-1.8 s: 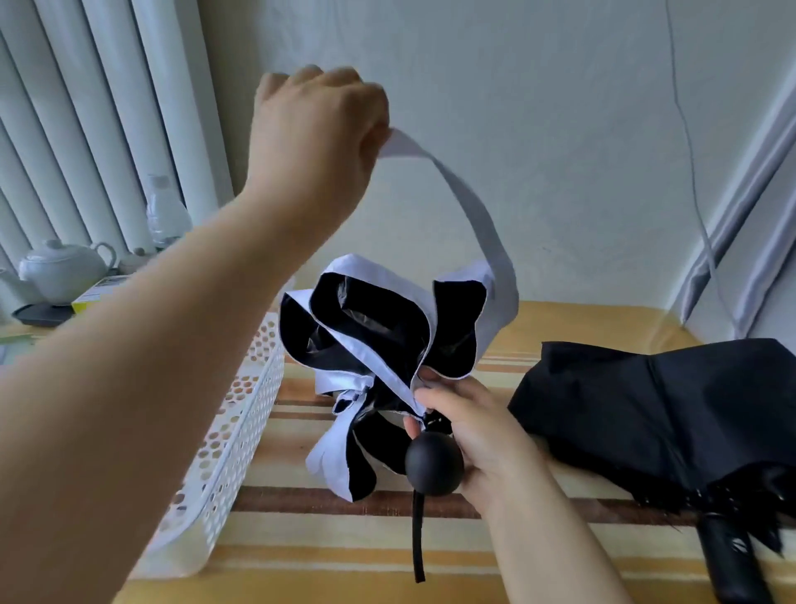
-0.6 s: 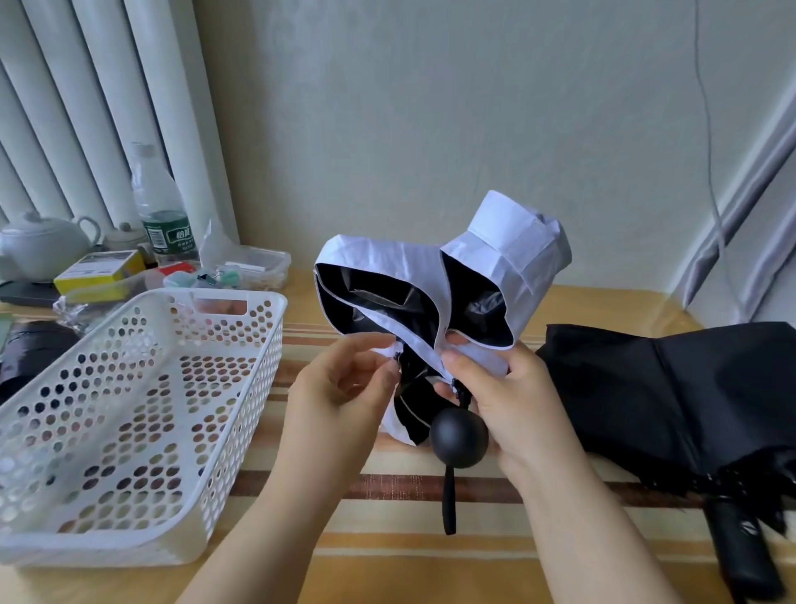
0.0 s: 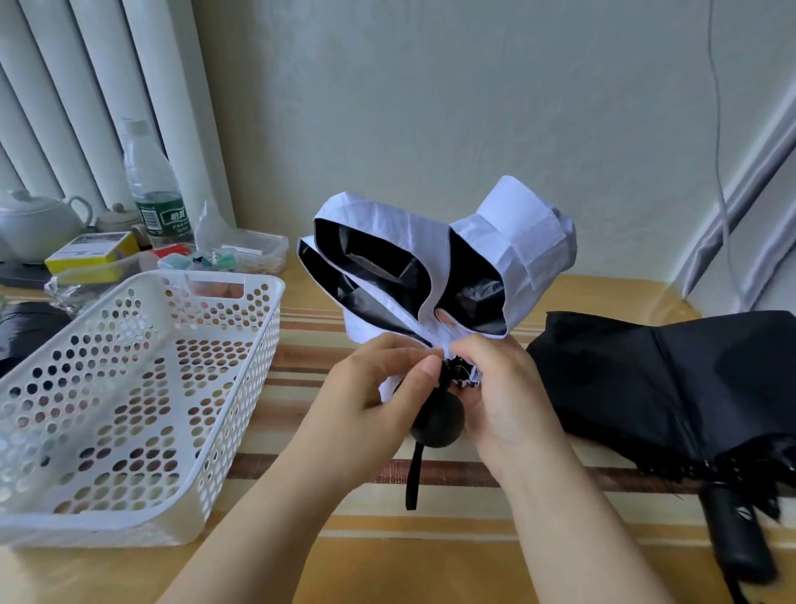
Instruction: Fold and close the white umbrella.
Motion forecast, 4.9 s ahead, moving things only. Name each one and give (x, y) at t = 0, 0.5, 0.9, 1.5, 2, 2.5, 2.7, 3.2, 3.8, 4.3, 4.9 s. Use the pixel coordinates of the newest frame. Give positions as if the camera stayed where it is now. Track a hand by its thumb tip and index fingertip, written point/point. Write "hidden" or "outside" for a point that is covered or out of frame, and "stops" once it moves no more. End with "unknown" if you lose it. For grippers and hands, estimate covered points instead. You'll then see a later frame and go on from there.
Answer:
white folding umbrella: (435, 293) (476, 296) (438, 292) (437, 294) (422, 299) (405, 300) (403, 295) (398, 291) (405, 297) (386, 300) (401, 304)
left hand: (443, 359)/(460, 360) (491, 461)/(462, 404) (456, 427)/(442, 395) (462, 430)/(437, 352) (422, 422)/(419, 406) (445, 424)/(420, 368) (438, 417)/(415, 363) (429, 420)/(412, 371) (452, 418)/(422, 343) (428, 386)/(394, 323) (401, 371)/(422, 375)
right hand: (439, 350)/(428, 340) (462, 345)/(465, 322) (443, 333)/(433, 329) (463, 335)/(420, 324) (440, 347)/(425, 357) (437, 367)/(399, 327) (423, 368)/(400, 334) (434, 372)/(411, 342) (427, 345)/(415, 350) (414, 361)/(399, 375) (412, 302)/(452, 318)

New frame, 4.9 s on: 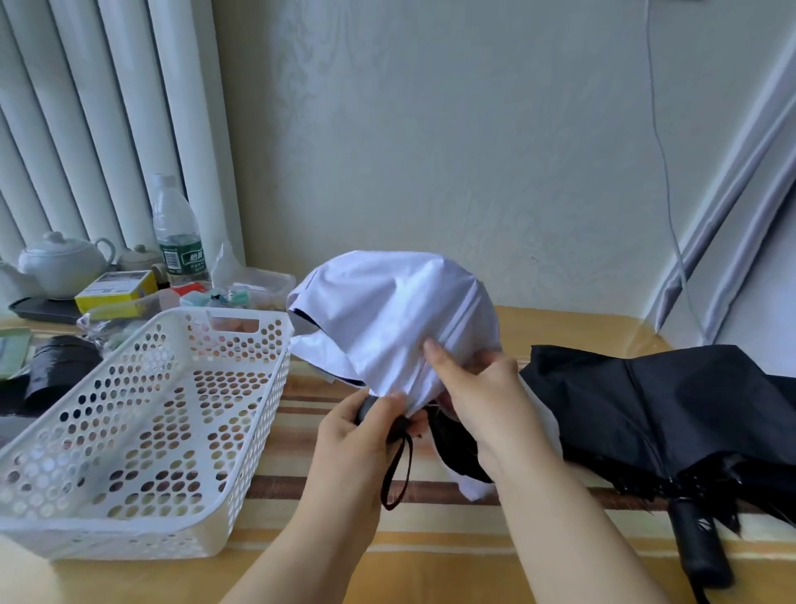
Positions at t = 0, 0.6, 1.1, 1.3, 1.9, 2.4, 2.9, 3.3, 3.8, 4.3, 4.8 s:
white folding umbrella: (404, 339) (426, 368) (409, 368) (414, 364) (420, 360) (429, 368) (402, 346) (398, 352) (421, 345) (404, 408) (385, 390)
left hand: (404, 396)/(423, 399) (448, 474)/(420, 435) (421, 413)/(437, 464) (415, 414)/(406, 477) (465, 459)/(476, 417) (404, 407)/(389, 411) (416, 405)/(438, 465) (415, 429)/(455, 424) (452, 472)/(420, 426) (405, 406)/(379, 330) (386, 396)/(368, 357)
right hand: (415, 337)/(446, 351) (446, 364)/(461, 359) (429, 356)/(456, 339) (443, 337)/(477, 328) (443, 349)/(484, 330) (455, 347)/(491, 323) (412, 387)/(417, 358) (389, 421)/(393, 419) (440, 382)/(450, 390) (443, 436)/(428, 391) (472, 365)/(482, 321)

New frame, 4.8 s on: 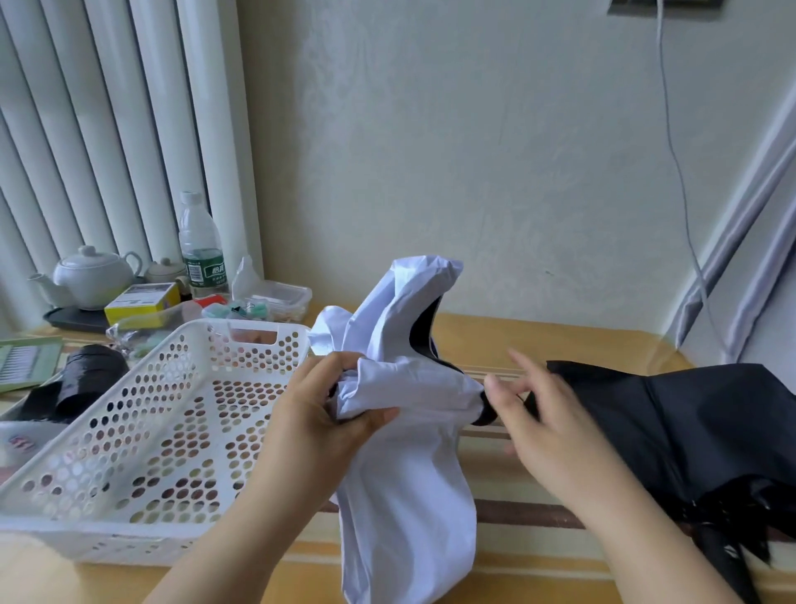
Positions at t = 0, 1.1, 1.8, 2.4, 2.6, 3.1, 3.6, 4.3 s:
white folding umbrella: (400, 405) (487, 384) (474, 390) (429, 387) (416, 385) (407, 396) (456, 364) (481, 364)
left hand: (401, 411)/(384, 372) (431, 381)/(409, 331) (456, 384)/(418, 306) (395, 337)/(393, 345) (367, 338)/(375, 355) (391, 336)/(390, 349) (438, 433)/(405, 418) (437, 477)/(438, 477)
right hand: (487, 381)/(496, 337) (512, 360)/(541, 359) (486, 362)/(505, 363) (450, 370)/(462, 352) (446, 388)/(476, 307) (441, 419)/(430, 377) (481, 393)/(501, 391) (506, 370)/(519, 376)

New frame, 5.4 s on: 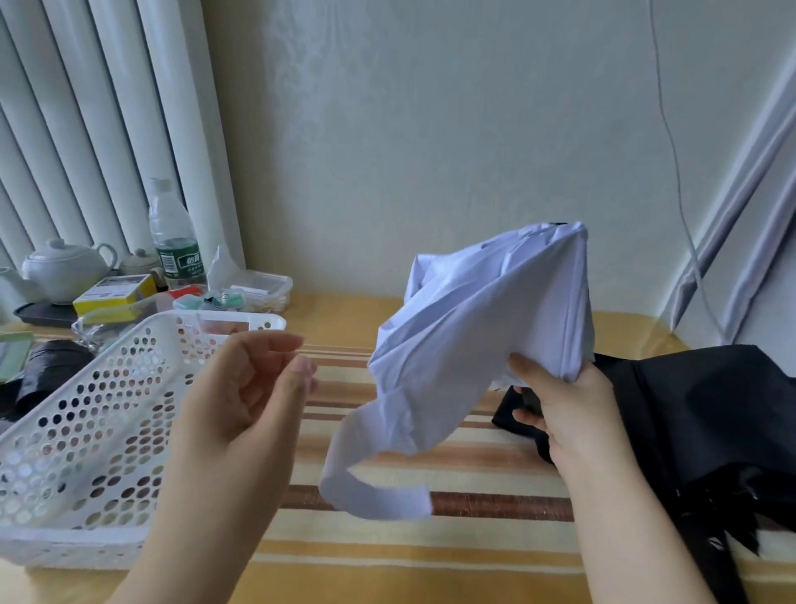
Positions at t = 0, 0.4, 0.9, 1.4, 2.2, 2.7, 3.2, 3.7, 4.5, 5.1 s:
white folding umbrella: (491, 330) (462, 339) (460, 338) (461, 329) (438, 353) (476, 340) (455, 337) (464, 337) (440, 355) (440, 347)
left hand: (302, 363)/(309, 346) (404, 366)/(411, 349) (441, 317)/(440, 320) (423, 351)/(409, 379) (389, 350)/(414, 309) (387, 322)/(378, 349) (440, 281)/(431, 261) (458, 308)/(404, 341) (399, 310)/(415, 306) (377, 411)/(347, 437)
right hand: (507, 358)/(526, 357) (489, 368)/(510, 374) (478, 371)/(501, 385) (474, 367)/(492, 381) (457, 372)/(479, 387) (500, 364)/(527, 388) (487, 365)/(511, 379) (497, 364)/(516, 382) (451, 379)/(461, 381) (473, 368)/(497, 392)

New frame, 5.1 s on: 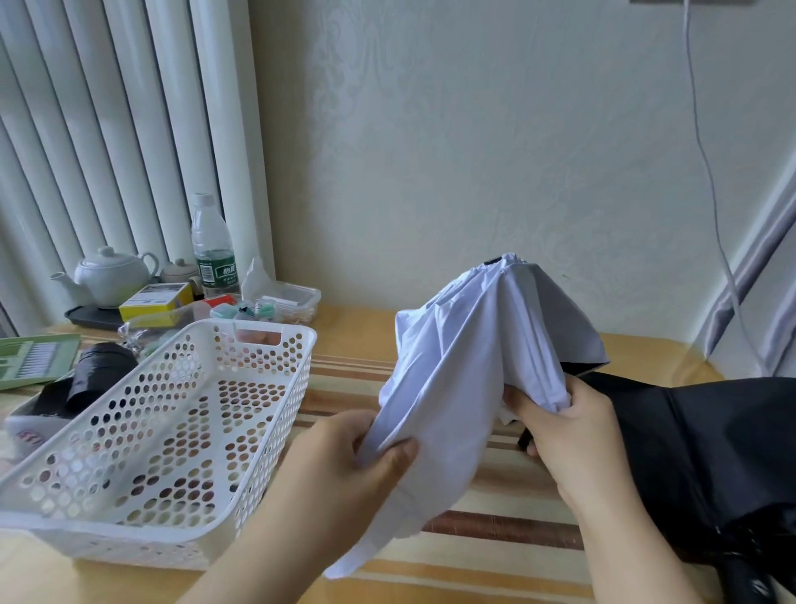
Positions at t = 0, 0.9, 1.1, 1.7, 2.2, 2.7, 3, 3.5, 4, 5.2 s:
white folding umbrella: (473, 367) (469, 357) (471, 366) (445, 391) (425, 397) (438, 370) (428, 381) (416, 391) (400, 408) (395, 436)
left hand: (411, 428)/(381, 452) (353, 399)/(361, 439) (405, 417)/(392, 392) (411, 415)/(406, 391) (396, 321)/(399, 358) (433, 388)/(428, 356) (404, 361)/(326, 269) (357, 403)/(343, 405) (441, 290)/(452, 302) (389, 405)/(417, 348)
right hand: (505, 390)/(528, 415) (495, 382)/(501, 376) (498, 383)/(509, 391) (476, 397)/(496, 394) (456, 406)/(474, 412) (465, 387)/(487, 404) (459, 393)/(481, 409) (465, 397)/(497, 410) (451, 406)/(445, 428) (434, 433)/(433, 398)

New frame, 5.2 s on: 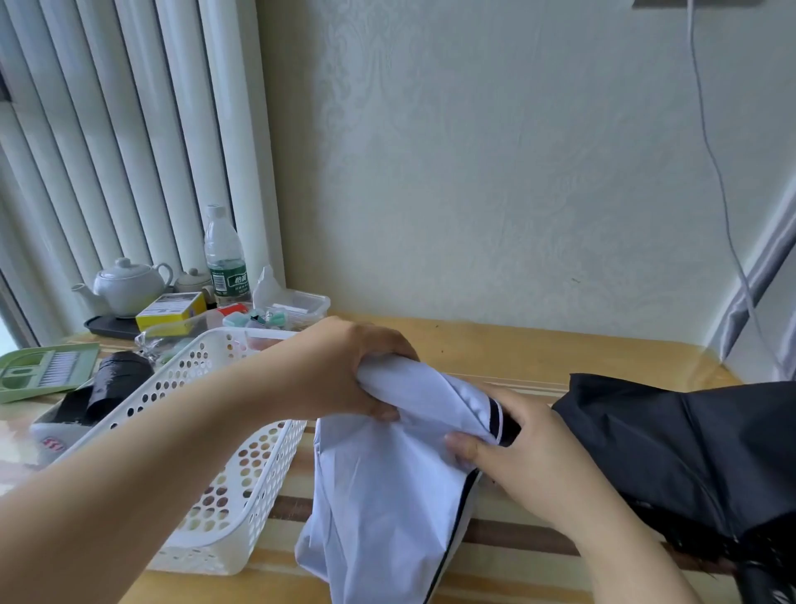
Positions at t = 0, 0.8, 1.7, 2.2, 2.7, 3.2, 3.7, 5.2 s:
white folding umbrella: (404, 442) (441, 384) (449, 389) (429, 395) (420, 393) (443, 389) (483, 376) (446, 387)
left hand: (398, 412)/(425, 355) (324, 394)/(361, 457) (406, 324)/(436, 317) (373, 348)/(385, 350) (377, 353)/(387, 356) (388, 333)/(395, 327) (429, 340)/(439, 329) (420, 324)/(424, 306)
right hand: (443, 439)/(441, 405) (506, 379)/(506, 337) (498, 382)/(492, 363) (504, 367)/(489, 409) (490, 393)/(479, 346) (509, 398)/(487, 357) (546, 397)/(504, 379) (483, 419)/(512, 355)

